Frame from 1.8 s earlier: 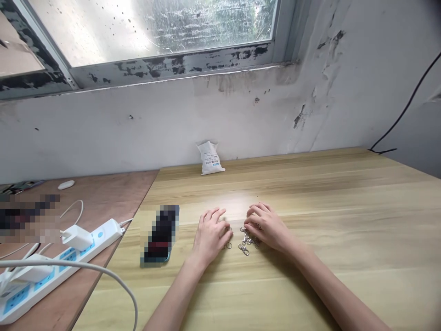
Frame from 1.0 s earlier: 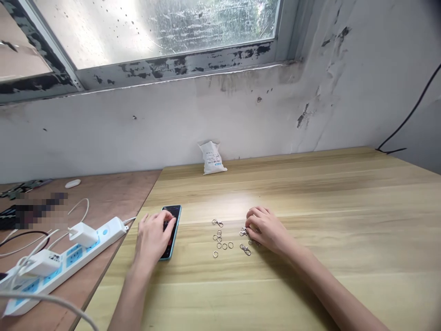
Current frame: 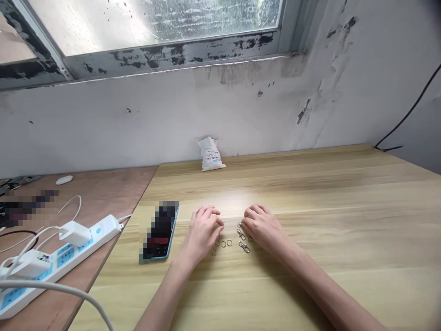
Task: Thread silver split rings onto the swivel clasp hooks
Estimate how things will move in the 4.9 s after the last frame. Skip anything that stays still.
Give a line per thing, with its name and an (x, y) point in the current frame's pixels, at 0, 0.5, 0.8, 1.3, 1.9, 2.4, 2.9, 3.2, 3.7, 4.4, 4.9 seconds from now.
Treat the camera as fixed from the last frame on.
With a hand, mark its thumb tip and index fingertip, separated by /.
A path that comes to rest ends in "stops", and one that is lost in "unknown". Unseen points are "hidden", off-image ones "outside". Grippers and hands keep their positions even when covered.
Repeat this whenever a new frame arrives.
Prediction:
silver split ring: hidden (225, 226) (227, 226) (230, 229) (229, 225) (228, 229) (224, 227) (224, 226) (202, 212) hidden hidden
silver swivel clasp hook: (240, 225) (230, 226) (231, 226) hidden hidden (231, 229) (231, 228) (231, 226) (204, 215) hidden hidden
left hand: (220, 224)/(221, 227) (220, 225)/(223, 229) (223, 226)/(224, 231) (229, 229)/(231, 231) (227, 225)/(228, 228) (227, 233)/(228, 233) (222, 225)/(223, 229) (221, 223)/(222, 227) (200, 210)/(202, 211) (219, 231)/(218, 231) (215, 234)/(214, 236)
right hand: (243, 222)/(246, 230) (236, 226)/(237, 229) (235, 225)/(237, 229) (230, 230)/(229, 227) (234, 227)/(230, 229) (236, 230)/(230, 230) (239, 228)/(237, 232) (238, 227)/(237, 232) (259, 214)/(258, 215) (256, 218)/(258, 222) (256, 219)/(258, 223)

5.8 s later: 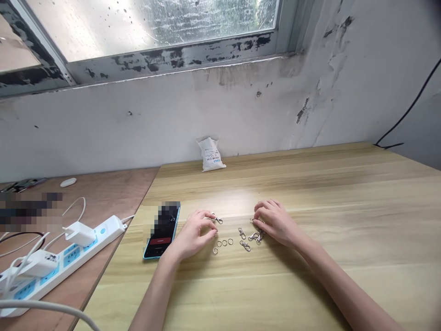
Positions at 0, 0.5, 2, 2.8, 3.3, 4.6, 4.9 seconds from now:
silver split ring: (216, 234) (213, 237) (234, 233) (235, 229) (227, 229) (231, 231) (232, 231)
silver swivel clasp hook: (253, 220) (253, 220) hidden hidden (234, 229) hidden hidden
left hand: (214, 231)/(216, 236) (210, 231)/(212, 232) (233, 235)/(236, 237) (234, 233)/(235, 230) (226, 228)/(228, 230) (232, 230)/(233, 232) (235, 229)/(234, 233)
right hand: (254, 219)/(257, 223) (254, 220)/(257, 223) (235, 229)/(232, 239) (236, 223)/(231, 231) (236, 228)/(233, 234) (233, 233)/(231, 237) (235, 234)/(231, 237)

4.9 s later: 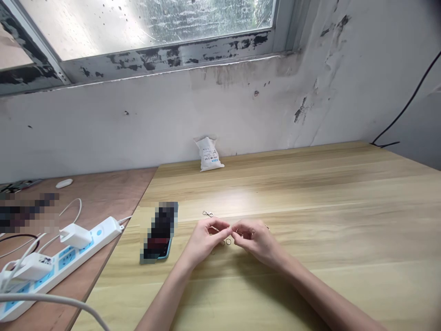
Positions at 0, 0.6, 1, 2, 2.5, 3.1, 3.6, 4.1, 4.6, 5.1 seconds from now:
silver split ring: (230, 231) (227, 226) (228, 227) (230, 229) (228, 224) (228, 230) (225, 226) (210, 217) hidden hidden
silver swivel clasp hook: hidden (233, 225) (232, 226) hidden hidden hidden (230, 226) (212, 221) hidden hidden
left hand: (233, 229)/(232, 233) (227, 226)/(226, 230) (227, 228)/(226, 231) (228, 229)/(229, 232) (227, 225)/(226, 224) (228, 233)/(227, 234) (221, 223)/(222, 227) (207, 217)/(207, 219) (220, 235)/(218, 235) (219, 229)/(221, 234)
right hand: (233, 234)/(229, 237) (235, 225)/(233, 229) (235, 226)/(235, 227) (230, 229)/(227, 227) (234, 227)/(228, 227) (237, 229)/(228, 229) (237, 226)/(233, 230) (240, 233)/(244, 235) (240, 228)/(244, 233) (243, 232)/(243, 234)

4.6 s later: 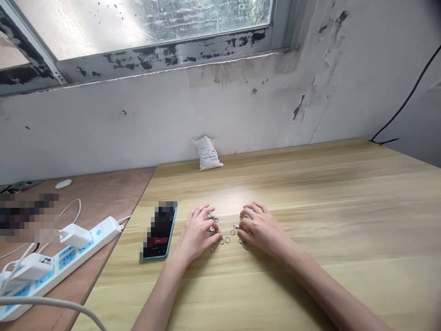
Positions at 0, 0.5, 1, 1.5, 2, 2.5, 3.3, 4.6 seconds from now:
silver split ring: (218, 230) (220, 230) (222, 227) (223, 226) (225, 227) (227, 226) (230, 227) (224, 225)
silver swivel clasp hook: (236, 228) (236, 232) (240, 238) (239, 234) (229, 229) (232, 225) hidden (230, 226)
left hand: (219, 233)/(217, 233) (218, 228)/(220, 232) (219, 229)/(221, 231) (220, 226)/(223, 227) (223, 227)/(224, 231) (224, 227)/(228, 230) (230, 227)/(230, 229) (221, 222)/(223, 227)
right hand: (239, 227)/(243, 231) (242, 231)/(241, 233) (247, 237)/(246, 239) (243, 235)/(242, 238) (235, 228)/(234, 231) (238, 224)/(237, 228) (230, 229)/(225, 223) (237, 227)/(235, 231)

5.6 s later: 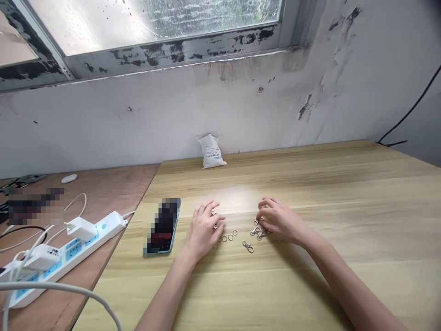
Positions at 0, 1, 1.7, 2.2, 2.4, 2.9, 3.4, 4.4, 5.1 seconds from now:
silver swivel clasp hook: (258, 222) (237, 226) (236, 225) (238, 222) (239, 221) hidden hidden (235, 226) (234, 225)
left hand: (222, 223)/(225, 222) (230, 223)/(234, 223) (227, 221)/(230, 224) (229, 225)/(232, 228) (232, 227)/(235, 230) (234, 224)/(233, 227) (234, 223)/(235, 224) (227, 222)/(227, 226) (224, 223)/(226, 227)
right hand: (261, 219)/(260, 222) (242, 224)/(244, 229) (241, 223)/(242, 227) (241, 220)/(242, 224) (241, 219)/(241, 222) (233, 228)/(235, 222) (239, 223)/(234, 226) (242, 224)/(238, 228) (241, 224)/(238, 229)

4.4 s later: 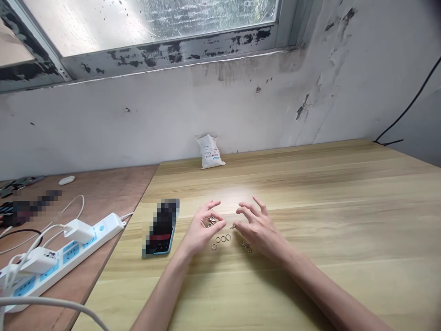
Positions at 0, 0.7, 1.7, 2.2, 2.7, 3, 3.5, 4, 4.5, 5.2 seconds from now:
silver split ring: hidden hidden (202, 234) (205, 235) (211, 226) (224, 225) (226, 231) stops
silver swivel clasp hook: hidden hidden (251, 227) (249, 228) (246, 228) (235, 223) (232, 229) stops
left hand: (225, 222)/(225, 226) (222, 223)/(225, 227) (207, 215)/(208, 217) (205, 234)/(203, 237) (211, 226)/(207, 233) (222, 227)/(225, 229) (225, 231)/(224, 235) (227, 230)/(221, 235) stops
right hand: (241, 225)/(237, 228) (239, 224)/(236, 229) (254, 226)/(255, 230) (253, 227)/(256, 230) (249, 227)/(252, 230) (241, 223)/(240, 226) (237, 227)/(236, 229) stops

